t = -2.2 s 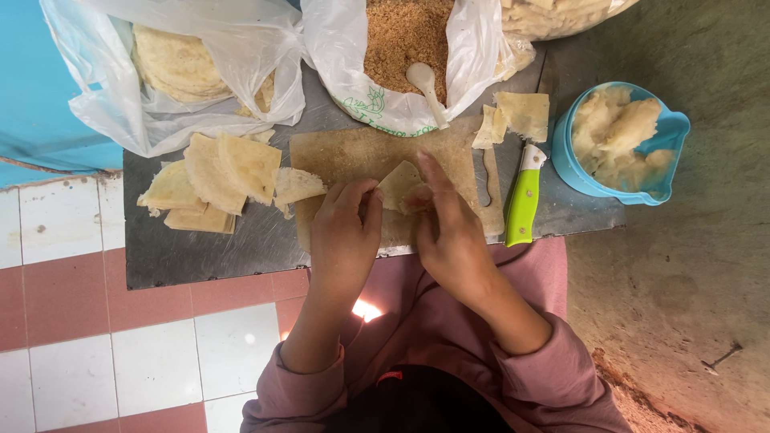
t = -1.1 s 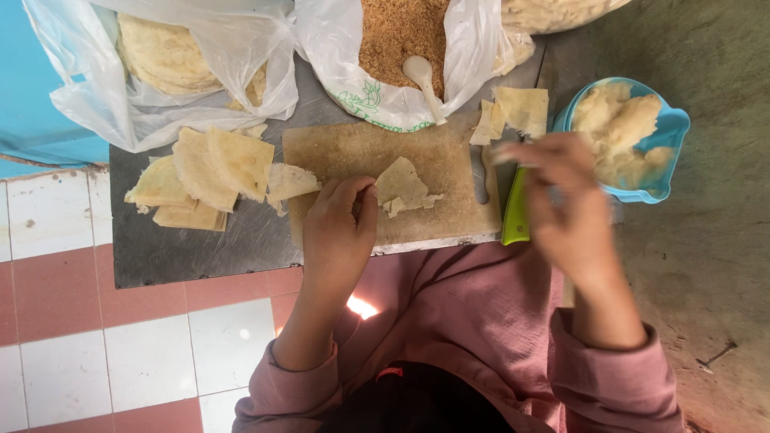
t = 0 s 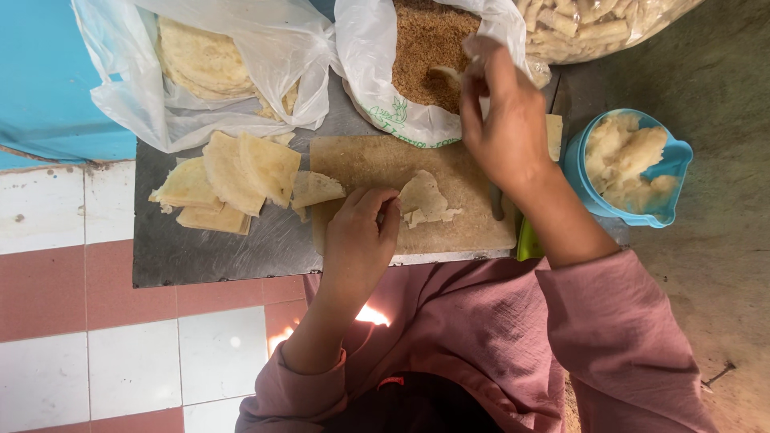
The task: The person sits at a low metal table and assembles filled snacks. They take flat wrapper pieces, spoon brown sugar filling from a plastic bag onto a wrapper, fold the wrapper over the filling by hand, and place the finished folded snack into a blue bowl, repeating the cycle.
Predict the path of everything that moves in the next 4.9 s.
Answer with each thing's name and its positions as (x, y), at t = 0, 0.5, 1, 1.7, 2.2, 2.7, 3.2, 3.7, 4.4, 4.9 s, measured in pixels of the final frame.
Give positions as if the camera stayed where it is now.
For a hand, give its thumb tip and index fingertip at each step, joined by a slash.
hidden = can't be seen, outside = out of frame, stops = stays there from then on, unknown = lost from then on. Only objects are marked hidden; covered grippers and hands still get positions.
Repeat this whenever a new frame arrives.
white plastic spoon: (455, 77) (433, 62) (454, 77) (440, 210) (450, 117) (434, 74) stops
left hand: (395, 202)/(393, 195) (394, 205)/(393, 197) (392, 205)/(391, 195) (392, 205)/(387, 204) (404, 211)/(407, 204) (408, 210)/(405, 206) (408, 209)/(404, 203) (402, 221)/(401, 214) (408, 203)/(399, 195) (396, 219)/(402, 205)
right hand: (473, 83)/(478, 50) (478, 50)/outside (514, 67)/(551, 28) (476, 232)/(493, 226) (482, 141)/(501, 123) (446, 217)/(468, 137) (431, 205)/(459, 122) (426, 229)/(417, 188) (416, 210)/(455, 148) (420, 223)/(431, 176)

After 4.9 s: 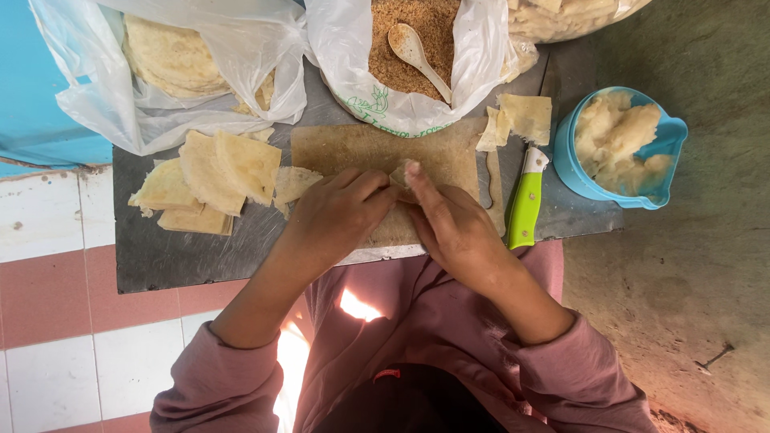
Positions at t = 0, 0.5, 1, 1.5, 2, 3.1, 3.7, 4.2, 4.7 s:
ragged wrapper piece: (399, 179) (408, 172) (406, 175) (411, 174) (403, 171) (408, 169) (402, 163) hidden hidden
left hand: (386, 210)/(392, 196) (398, 194)/(403, 181) (391, 196)/(399, 179) (397, 186)/(397, 177) (395, 188)/(397, 158) (396, 193)/(393, 143) (296, 196)/(280, 144) (280, 204)/(252, 163) (283, 202)/(252, 163)
right hand: (411, 213)/(417, 165) (414, 191)/(438, 120) (410, 187)/(432, 111) (405, 196)/(424, 133) (402, 194)/(413, 127) (414, 185)/(428, 125) (413, 171)/(414, 117) (475, 127)/(508, 68) outside

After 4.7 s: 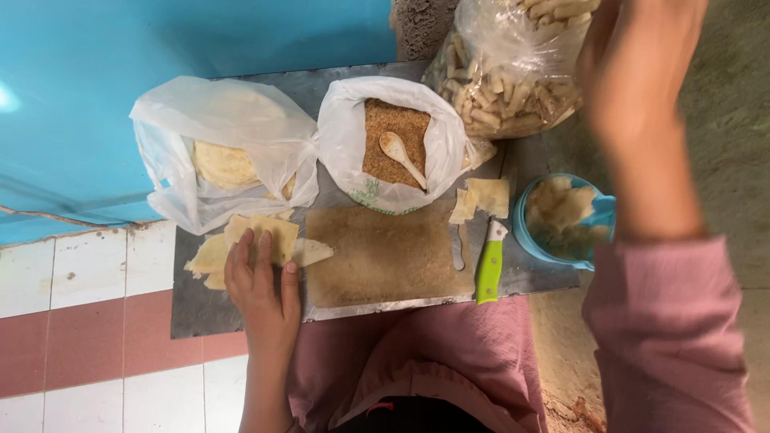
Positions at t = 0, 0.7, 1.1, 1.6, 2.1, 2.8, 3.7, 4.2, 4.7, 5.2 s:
white plastic spoon: (401, 156) (401, 156) (401, 156) (401, 156) (401, 156) (401, 156) (401, 156) (401, 156) (401, 156) (389, 140)
thin triangular wrapper piece: (488, 196) (467, 215) (433, 256) (421, 267) (391, 252) (397, 257) (367, 259) (395, 246) (400, 250) (400, 250)
small wrapper scrap: hidden hidden hidden (387, 279) (278, 223) (286, 249) stops
left hand: (292, 264)/(269, 235) (416, 261)/(416, 239) (414, 268)/(403, 244) (372, 274)/(378, 261) (296, 244)/(293, 217) (377, 254)/(370, 249) (361, 262)/(355, 253) (396, 249)/(390, 246) (385, 251)/(384, 245) (384, 252)/(384, 246)
right hand: (590, 48)/(599, 14) (483, 215)/(505, 150) (446, 260)/(469, 191) (441, 273)/(456, 220) (392, 286)/(361, 261) (566, 237)/(570, 220) (394, 274)/(376, 239) (444, 193)/(454, 168) (438, 169)/(433, 123) (414, 132)/(420, 100)

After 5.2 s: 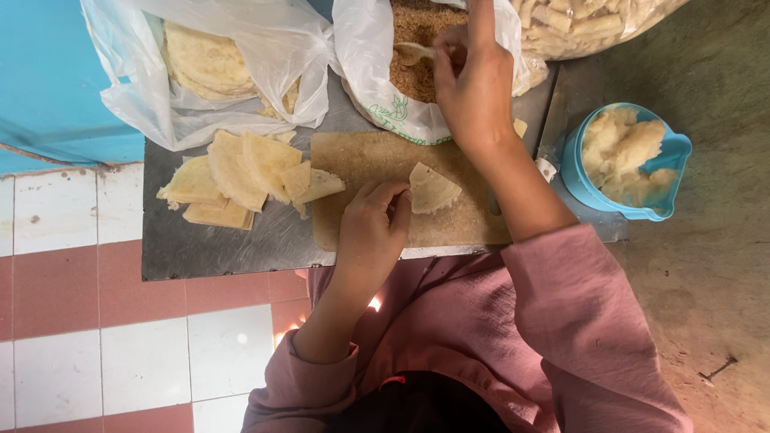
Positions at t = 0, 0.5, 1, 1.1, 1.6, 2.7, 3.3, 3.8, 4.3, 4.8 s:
white plastic spoon: (425, 52) (443, 47) (455, 160) (451, 183) (435, 201) (428, 79) stops
thin triangular wrapper piece: (431, 189) (431, 189) (431, 189) (421, 196) (425, 191) (420, 190) (416, 190) (417, 184) (422, 183) (415, 181)
left hand: (406, 196)/(405, 189) (404, 198)/(401, 191) (396, 203)/(392, 190) (397, 203)/(392, 189) (399, 203)/(396, 185) (411, 207)/(409, 200) (412, 204)/(411, 188) (416, 223)/(414, 207) (418, 194)/(408, 187) (407, 208)/(408, 193)
right hand: (449, 51)/(466, 2) (486, 30)/outside (511, 141)/(552, 92) (505, 175)/(551, 127) (468, 231)/(497, 219) (446, 200)/(465, 114) (433, 203)/(442, 120) (436, 212)/(422, 173) (429, 207)/(458, 127) (423, 207)/(432, 144)

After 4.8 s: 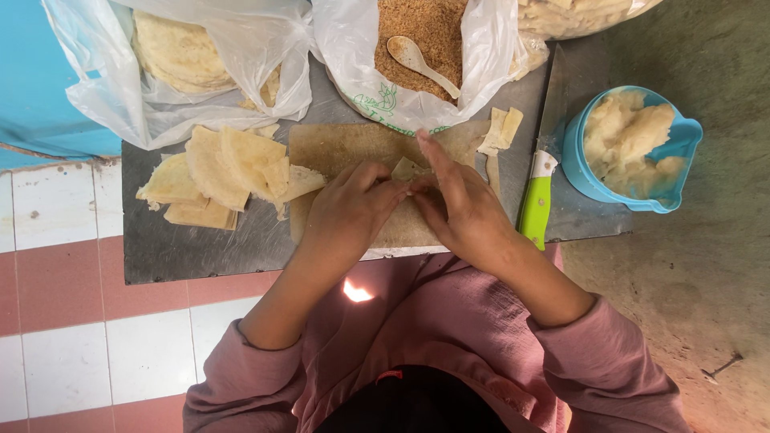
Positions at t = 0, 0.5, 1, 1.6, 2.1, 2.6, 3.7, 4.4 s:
left hand: (401, 201)/(402, 186) (403, 197)/(401, 184) (398, 193)/(393, 170) (402, 182)/(403, 168) (401, 183)/(400, 167) (387, 190)/(395, 155) (291, 186)/(264, 147) (257, 185)/(235, 162)
right hand: (418, 199)/(425, 134) (418, 188)/(413, 104) (409, 193)/(392, 136) (414, 187)/(411, 116) (410, 185)/(406, 122) (416, 177)/(406, 118) (397, 199)/(363, 152) unknown

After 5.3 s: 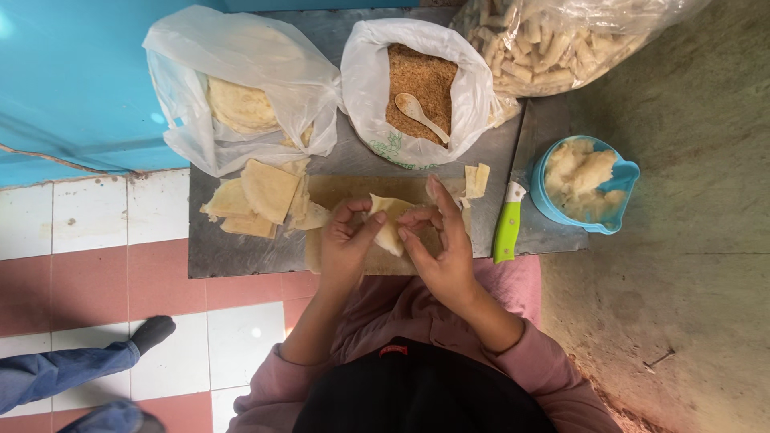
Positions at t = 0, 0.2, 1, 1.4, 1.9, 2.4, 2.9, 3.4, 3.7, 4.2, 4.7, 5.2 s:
pale wedge-shaped wrapper piece: (390, 221) (398, 224) (398, 218) (399, 220) (412, 225) (399, 240) (392, 237) (430, 203) (408, 216) (395, 224) (401, 219) (407, 221)
pale wedge-shaped wrapper piece: hidden hidden (485, 181) (472, 169) (472, 169) (472, 169) (472, 169) hidden hidden hidden hidden hidden
pale wedge-shaped wrapper piece: hidden hidden hidden hidden hidden (441, 227) (472, 172) (466, 163) (479, 180) (486, 175) (486, 175) hidden
left hand: (373, 214)/(368, 204) (385, 228)/(389, 218) (373, 228)/(381, 215) (388, 229)/(392, 213) (411, 243)/(405, 214) (376, 239)/(382, 211) (382, 230)/(387, 219) (418, 209)/(417, 189) (396, 218)/(393, 195) (389, 225)/(374, 201) (388, 224)/(382, 218) (393, 220)/(385, 216)
right hand: (405, 235)/(435, 182) (405, 231)/(441, 175) (490, 187)/(526, 155) (412, 240)/(436, 179) (424, 229)/(443, 185) (467, 208)/(467, 177) (473, 193)/(490, 139) (467, 195)/(495, 152) (500, 193)/(503, 146) (422, 242)/(396, 198) (429, 238)/(395, 202) (452, 153)/(464, 119)

